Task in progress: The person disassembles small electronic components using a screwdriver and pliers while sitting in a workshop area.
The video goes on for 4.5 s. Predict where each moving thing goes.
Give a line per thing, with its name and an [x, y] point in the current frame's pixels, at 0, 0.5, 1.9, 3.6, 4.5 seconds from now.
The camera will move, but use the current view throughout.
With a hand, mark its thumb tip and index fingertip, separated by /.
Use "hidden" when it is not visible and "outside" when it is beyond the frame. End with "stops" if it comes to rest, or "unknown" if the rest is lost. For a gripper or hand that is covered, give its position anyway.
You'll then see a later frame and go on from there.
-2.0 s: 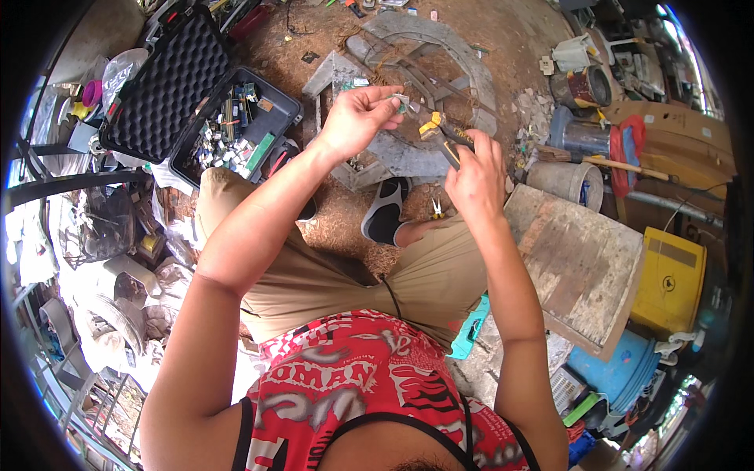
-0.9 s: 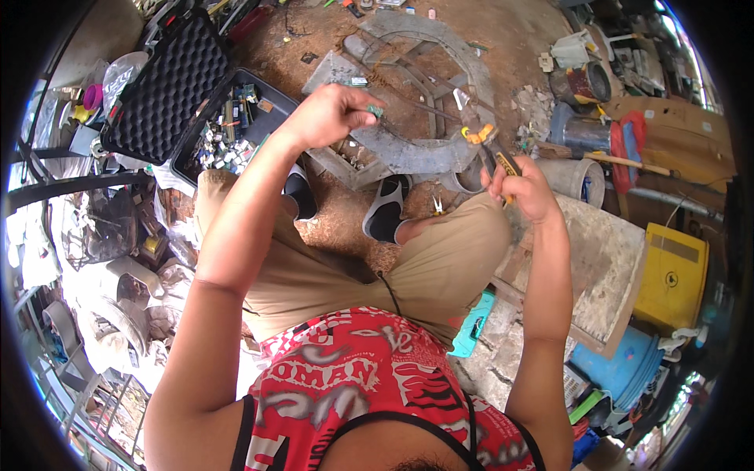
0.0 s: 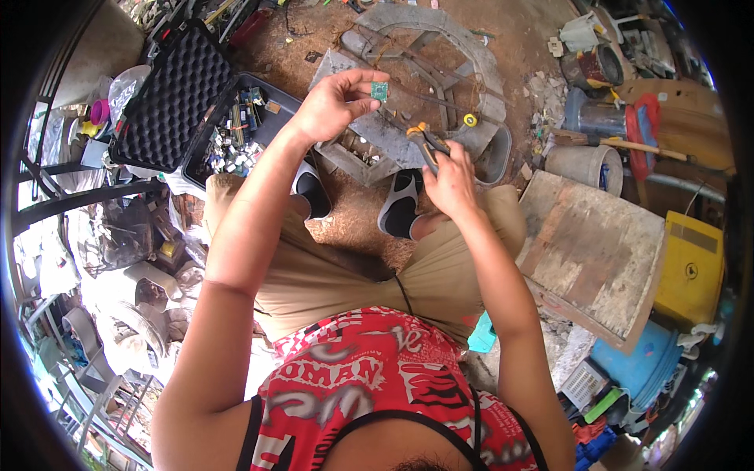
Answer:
small green circuit board: [379, 91] [393, 107] hidden hidden hidden
small metal-shielded circuit module: [358, 77] [358, 77] [351, 76] [403, 127] [376, 125]
left hand: [375, 106]/[385, 80] [388, 122]/[397, 95] [348, 81]/[338, 70] [400, 138]/[399, 115] [370, 129]/[370, 121]
right hand: [430, 168]/[437, 152] [418, 173]/[430, 148] [540, 179]/[537, 170] [409, 140]/[409, 124] [478, 128]/[480, 108]

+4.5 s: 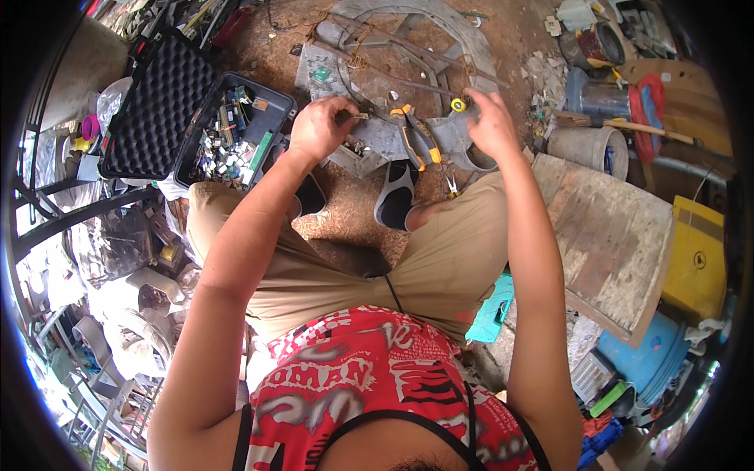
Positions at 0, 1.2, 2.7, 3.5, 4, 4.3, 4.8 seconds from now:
yellow and black pliers: [409, 127] [409, 127] [409, 127] [409, 127] [571, 88] [445, 93] [420, 109]
yellow-capped screwdriver: [457, 106] [399, 94] [383, 91] [389, 101] [386, 98] [394, 102] [394, 105]
right hand: [470, 114]/[471, 92] [391, 106]/[394, 63] [383, 109]/[372, 64] [403, 136]/[444, 85] [513, 123]/[547, 74] [433, 142]/[462, 80] [422, 148]/[444, 88]

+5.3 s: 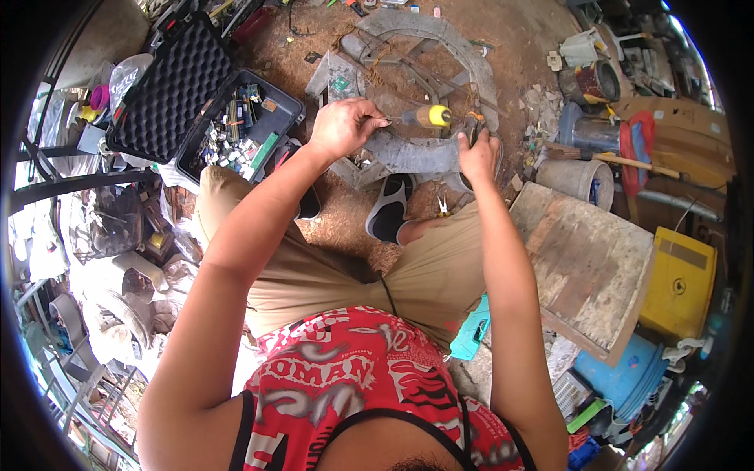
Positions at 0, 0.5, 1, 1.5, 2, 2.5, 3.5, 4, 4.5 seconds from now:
yellow-capped screwdriver: [425, 117] [428, 154] [442, 161] [438, 169] [450, 158] [443, 146] [511, 158] [468, 146] [454, 142]
small metal-shielded circuit module: [388, 121] [384, 115] [379, 106] [381, 108] [388, 101] [386, 100] [367, 72] [357, 65] [368, 68]
left hand: [384, 124]/[377, 119] [384, 126]/[380, 120] [383, 112]/[389, 100] [382, 113]/[384, 103] [382, 106]/[394, 83] [386, 106]/[397, 81] [357, 72]/[366, 58] [343, 64]/[357, 57] [354, 65]/[371, 60]
right hand: [462, 136]/[489, 128] [431, 179]/[442, 132] [449, 183]/[451, 155] [435, 186]/[426, 169] [443, 176]/[445, 151] [444, 167]/[447, 138] [509, 164]/[513, 153] [463, 151]/[466, 144] [447, 147]/[455, 128]

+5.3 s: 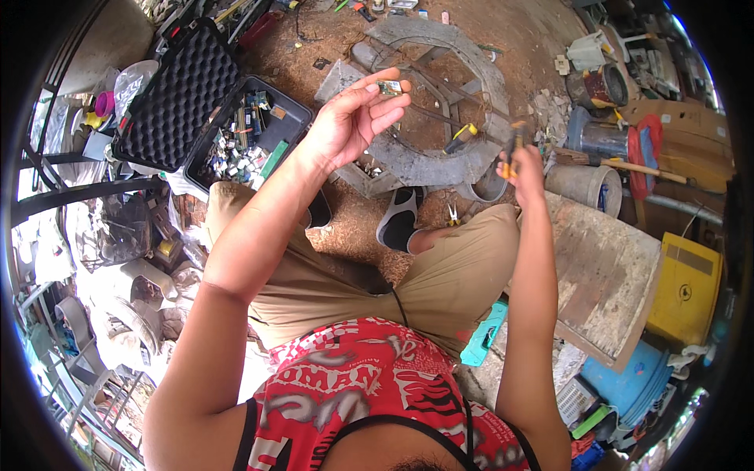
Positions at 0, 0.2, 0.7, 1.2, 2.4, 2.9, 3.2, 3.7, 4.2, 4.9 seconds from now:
yellow and black pliers: [515, 144] [532, 143] [441, 128] [435, 133] [462, 143] [444, 158] [432, 155] [440, 163] [446, 163] [469, 167]
small metal-shielded circuit module: [390, 88] [394, 90] [397, 97] [397, 104] [404, 117] [391, 101] [386, 99] [393, 107] [401, 109] [385, 106]
left hand: [373, 87]/[393, 73] [377, 88]/[396, 75] [382, 94]/[399, 81] [391, 107]/[401, 92] [400, 123]/[411, 100] [398, 116]/[395, 80] [390, 115]/[386, 83] [395, 119]/[389, 91] [397, 121]/[397, 95] [388, 114]/[393, 96]
right hand: [509, 150]/[513, 144] [512, 151]/[513, 152] [454, 165]/[458, 138] [454, 165]/[456, 151] [482, 172]/[477, 148] [464, 191]/[449, 166] [447, 192]/[434, 168] [450, 194]/[438, 171] [443, 190]/[443, 190] [471, 211]/[467, 209]

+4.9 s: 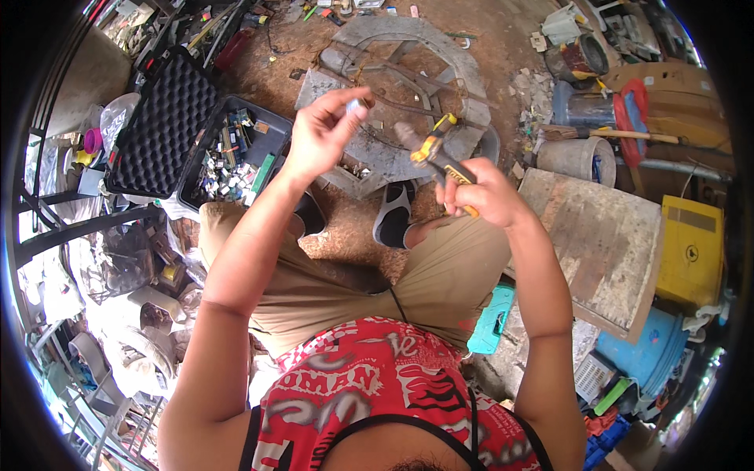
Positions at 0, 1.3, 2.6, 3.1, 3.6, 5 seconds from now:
yellow and black pliers: [431, 153] [405, 150] [454, 163] [431, 125] [424, 129] [430, 107]
small metal-shielded circuit module: [359, 107] [365, 110] [368, 120] [374, 122] [384, 119] [332, 77]
left hand: [364, 114]/[367, 96] [366, 118]/[366, 95] [364, 127]/[375, 104] [351, 105]/[389, 105] [366, 110]/[392, 107] [331, 84]/[331, 72]
right hand: [456, 199]/[452, 198] [412, 184]/[422, 173] [452, 174]/[466, 199] [465, 150]/[454, 125] [464, 154]/[458, 142] [451, 146]/[445, 138]

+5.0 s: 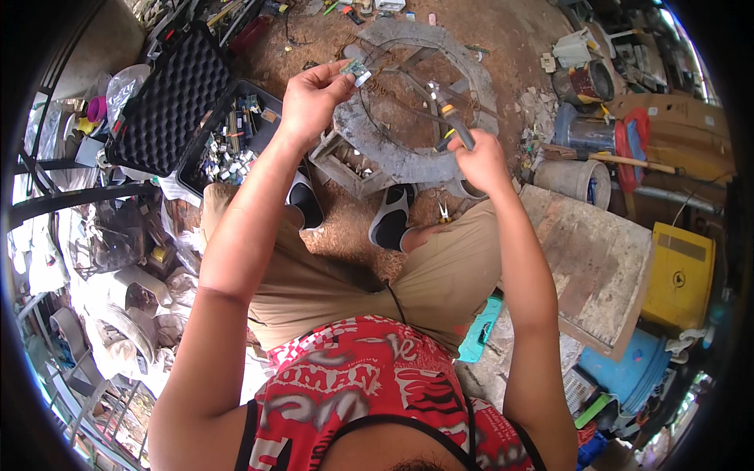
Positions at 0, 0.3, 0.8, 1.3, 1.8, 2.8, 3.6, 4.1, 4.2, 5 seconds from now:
yellow and black pliers: [451, 114] [445, 117] [396, 152] [417, 157] stops
yellow-capped screwdriver: [445, 141] [445, 141] [445, 141] [445, 141] [445, 141] [445, 141] [445, 141] [449, 139] [449, 137] [418, 114]
small metal-shielded circuit module: [356, 73] [360, 76] [369, 81] [419, 143] hidden hidden hidden hidden hidden hidden
small silver-cased electronic module: hidden hidden hidden hidden hidden [403, 110] [406, 139] [399, 136] [396, 134] [370, 137]
left hand: [355, 79]/[355, 67] [357, 79]/[355, 64] [357, 81]/[361, 68] [407, 143]/[410, 133] [338, 100]/[330, 88] [394, 112]/[396, 112] [403, 142]/[403, 128] [396, 139]/[392, 128] [392, 137]/[387, 126] [367, 141]/[363, 134]
right hand: [461, 155]/[455, 146] [461, 148]/[465, 131] [404, 180]/[411, 162] [422, 141]/[420, 135] [528, 172]/[529, 175] [409, 120]/[411, 104] [419, 130]/[412, 120] [452, 140]/[469, 120] [444, 139]/[459, 120] [395, 122]/[421, 89]

